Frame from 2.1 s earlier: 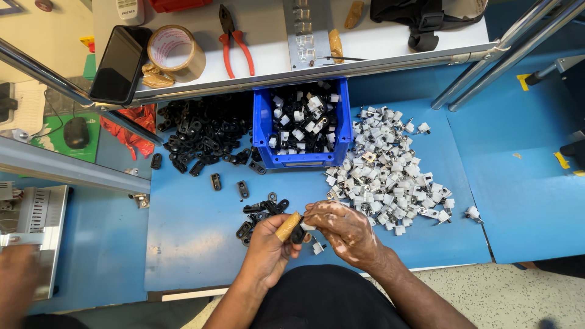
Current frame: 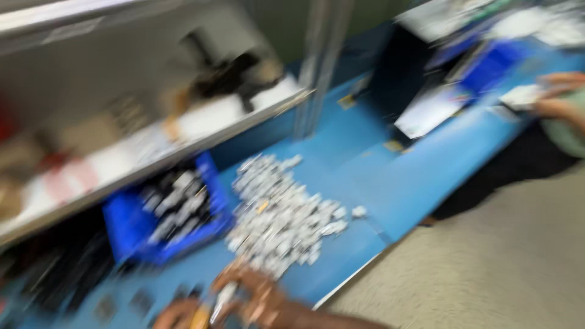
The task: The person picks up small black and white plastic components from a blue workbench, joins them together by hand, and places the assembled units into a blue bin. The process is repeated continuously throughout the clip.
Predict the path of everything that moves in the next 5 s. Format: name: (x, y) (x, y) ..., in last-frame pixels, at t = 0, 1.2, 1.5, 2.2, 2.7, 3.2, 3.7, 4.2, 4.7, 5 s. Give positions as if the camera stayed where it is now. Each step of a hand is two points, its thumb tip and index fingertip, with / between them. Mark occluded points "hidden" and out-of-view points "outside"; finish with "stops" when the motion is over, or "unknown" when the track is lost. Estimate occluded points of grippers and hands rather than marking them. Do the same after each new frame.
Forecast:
black plastic housing: hidden (209, 303) (205, 303) (204, 315) hidden hidden hidden hidden hidden hidden
white plastic component: (225, 296) (227, 301) (213, 326) (214, 327) hidden hidden hidden hidden hidden hidden
black plastic housing: (142, 301) (142, 301) (142, 301) (142, 301) (135, 300) (192, 322) (217, 317) (211, 319) (201, 300) (217, 311)
white plastic component: outside outside outside outside outside (214, 305) (193, 306) outside (173, 321) (183, 323)
left hand: (195, 304)/(185, 286) (202, 325)/(195, 305) (204, 313)/(191, 292) outside/(195, 302) (137, 303)/(124, 300) (172, 314)/(183, 305) (196, 311)/(207, 308) (196, 310)/(204, 312) (190, 323)/(176, 298) (200, 318)/(192, 301)
right hand: (217, 302)/(215, 284) (219, 314)/(220, 299) outside/(212, 308) outside/(212, 319) (221, 305)/(222, 293) (224, 310)/(234, 298) (217, 306)/(209, 291) (218, 312)/(196, 313) (202, 319)/(193, 298) (206, 324)/(209, 301)

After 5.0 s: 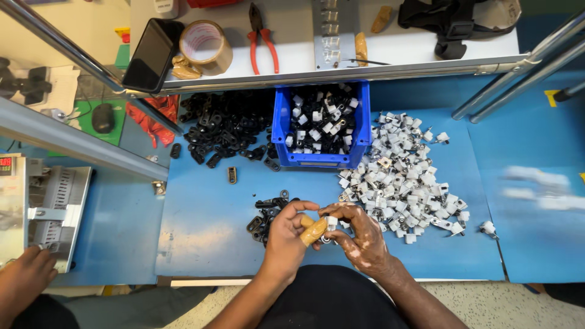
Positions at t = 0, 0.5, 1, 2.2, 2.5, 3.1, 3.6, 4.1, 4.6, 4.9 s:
black plastic housing: (325, 228) (337, 229) (322, 216) (322, 227) (336, 144) hidden hidden hidden hidden hidden
white plastic component: (331, 222) (356, 233) (336, 218) (326, 237) (339, 150) hidden hidden hidden hidden hidden
small bunch of black plastic housings: (268, 218) (268, 218) (268, 218) (268, 218) (274, 212) (236, 179) (229, 180) (224, 181) stops
left hand: (321, 226)/(317, 208) (327, 229)/(326, 210) (311, 221)/(304, 205) (306, 228)/(311, 209) (308, 232)/(299, 207) (254, 178)/(255, 167) (278, 197)/(269, 177) (268, 243)/(267, 228) (265, 241)/(261, 227) (262, 242)/(259, 229)
right hand: (325, 233)/(336, 217) (339, 245)/(342, 228) (323, 224)/(325, 212) (314, 252)/(328, 223) (323, 193)/(342, 155) (347, 206)/(338, 187) (347, 187)/(354, 174) (348, 196)/(363, 167) (336, 170)/(356, 149) (344, 153)/(358, 139)

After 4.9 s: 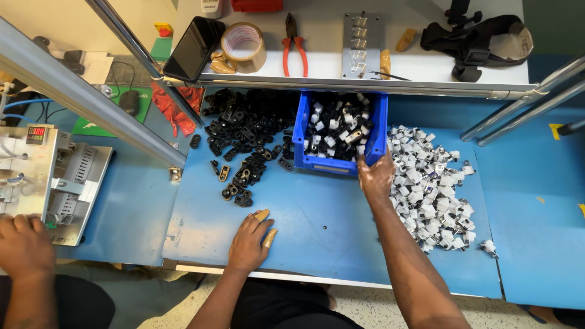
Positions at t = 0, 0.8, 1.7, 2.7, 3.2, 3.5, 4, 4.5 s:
blue plastic bin: (340, 133) (348, 218) (132, 297) (33, 176) (17, 112) (0, 77) outside outside
heap of assembled black and white units: (340, 128) (355, 217) (198, 268) (174, 211) (165, 189) (166, 175) stops
left hand: (273, 233)/(272, 221) (266, 227)/(264, 214) (107, 284)/(121, 277) (18, 223)/(40, 231) outside outside outside outside
right hand: (359, 157)/(373, 146) (401, 251)/(413, 234) (136, 292)/(160, 263) outside/(28, 82) (12, 87)/(31, 44) outside/(11, 8) outside outside

